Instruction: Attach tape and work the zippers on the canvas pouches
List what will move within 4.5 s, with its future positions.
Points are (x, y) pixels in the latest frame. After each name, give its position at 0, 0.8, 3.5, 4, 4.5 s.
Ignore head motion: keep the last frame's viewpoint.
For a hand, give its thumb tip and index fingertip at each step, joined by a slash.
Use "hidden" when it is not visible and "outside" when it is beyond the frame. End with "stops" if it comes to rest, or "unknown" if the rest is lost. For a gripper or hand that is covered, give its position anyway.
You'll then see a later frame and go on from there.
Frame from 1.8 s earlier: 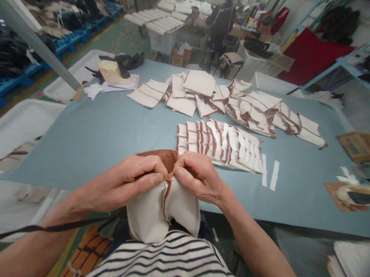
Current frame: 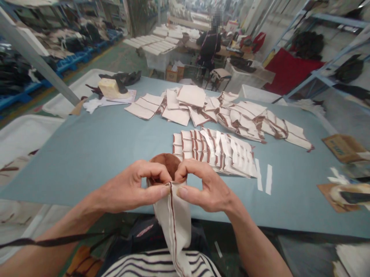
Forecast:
cream canvas pouch with brown lining: (172, 209) (174, 213) hidden hidden (175, 170)
white tape strip: (209, 143) (209, 143) (205, 129) (203, 131) (214, 126)
right hand: (172, 190)/(181, 189) (173, 186)/(175, 191) (203, 133)/(207, 132) (200, 134)/(203, 132) (208, 125)/(209, 133)

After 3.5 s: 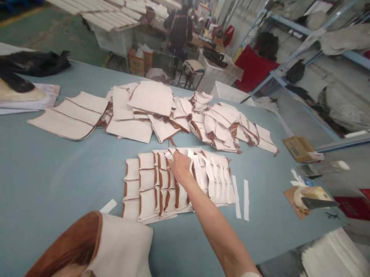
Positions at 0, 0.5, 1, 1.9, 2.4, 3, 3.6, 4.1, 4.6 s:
white tape strip: (172, 156) (170, 159) (172, 180) hidden hidden hidden hidden hidden hidden
right hand: (170, 159)/(175, 156) (167, 160)/(170, 155) (164, 184)/(171, 185) unknown

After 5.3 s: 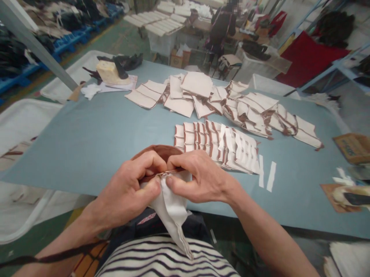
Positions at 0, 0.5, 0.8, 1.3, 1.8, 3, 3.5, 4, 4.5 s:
cream canvas pouch with brown lining: (166, 192) (169, 201) (171, 201) (168, 197) (170, 202) (77, 176) outside hidden hidden
white tape strip: (172, 200) (165, 206) (166, 204) (166, 219) (163, 227) (82, 160) hidden hidden hidden
left hand: (161, 179)/(163, 182) (161, 186)/(166, 192) (163, 182)/(166, 182) (165, 188)/(146, 198) (173, 196)/(149, 204) (19, 133)/(15, 139) (53, 141)/(51, 140) (180, 148)/(178, 147) (168, 139)/(164, 143)
right hand: (171, 180)/(182, 182) (166, 188)/(174, 189) (171, 182)/(173, 188) (181, 191)/(173, 201) (171, 199)/(171, 207) (166, 163)/(168, 159) (173, 186)/(176, 193) (185, 166)/(185, 171) (195, 152)/(193, 158)

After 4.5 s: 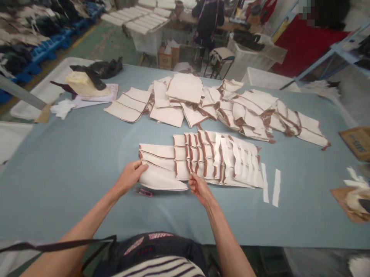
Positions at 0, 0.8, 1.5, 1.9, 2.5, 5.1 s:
white tape strip: (225, 152) (225, 152) (225, 152) (225, 152) (225, 152) (227, 144)
left hand: (154, 165)/(150, 169) outside/(133, 269) outside outside outside unknown
right hand: (189, 173)/(186, 179) (171, 261)/(181, 273) outside outside outside (221, 144)/(225, 143)

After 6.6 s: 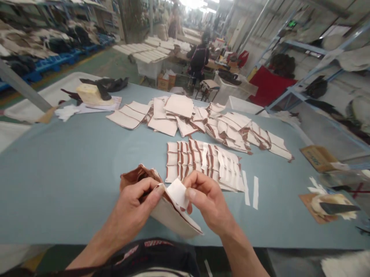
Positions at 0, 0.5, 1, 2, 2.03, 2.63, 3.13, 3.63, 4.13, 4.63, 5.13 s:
cream canvas pouch with brown lining: (162, 204) (144, 246) (134, 254) (125, 241) (125, 241) (129, 232) (130, 224) (114, 212) (140, 239) (141, 233) (121, 245)
white tape strip: (178, 193) (152, 223) (154, 249) (146, 226) (146, 226) (149, 221) (151, 218) (151, 213) (145, 219) (146, 224) (129, 257)
left hand: (162, 186)/(160, 201) (141, 211)/(140, 230) (128, 220)/(123, 250) (131, 217)/(113, 256) (132, 217)/(114, 255) (139, 211)/(124, 238) (140, 215)/(141, 224) (144, 220)/(153, 223) (136, 212)/(133, 223) (141, 200)/(137, 207) (131, 220)/(131, 225)
right hand: (180, 191)/(184, 196) (147, 221)/(151, 216) (147, 241)/(155, 256) (141, 222)/(147, 234) (142, 222)/(148, 234) (142, 217)/(150, 228) (144, 212)/(151, 223) (149, 207)/(154, 221) (136, 213)/(148, 224) (144, 231)/(148, 246) (169, 228)/(165, 214)

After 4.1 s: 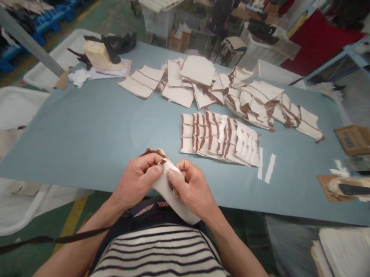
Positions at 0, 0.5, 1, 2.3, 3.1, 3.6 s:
cream canvas pouch with brown lining: (171, 189) (168, 185) (159, 189) (166, 216) (170, 225) (177, 227)
white tape strip: (173, 174) (172, 179) (167, 198) (166, 234) (165, 256) (172, 267)
left hand: (165, 166)/(162, 176) (168, 158)/(163, 165) (166, 170)/(165, 175) (148, 199)/(167, 200) (162, 217)/(143, 228) (178, 219)/(151, 231)
right hand: (166, 167)/(175, 179) (170, 184)/(175, 195) (200, 181)/(196, 169) (169, 210)/(173, 212) (173, 220)/(173, 227) (186, 222)/(181, 224)

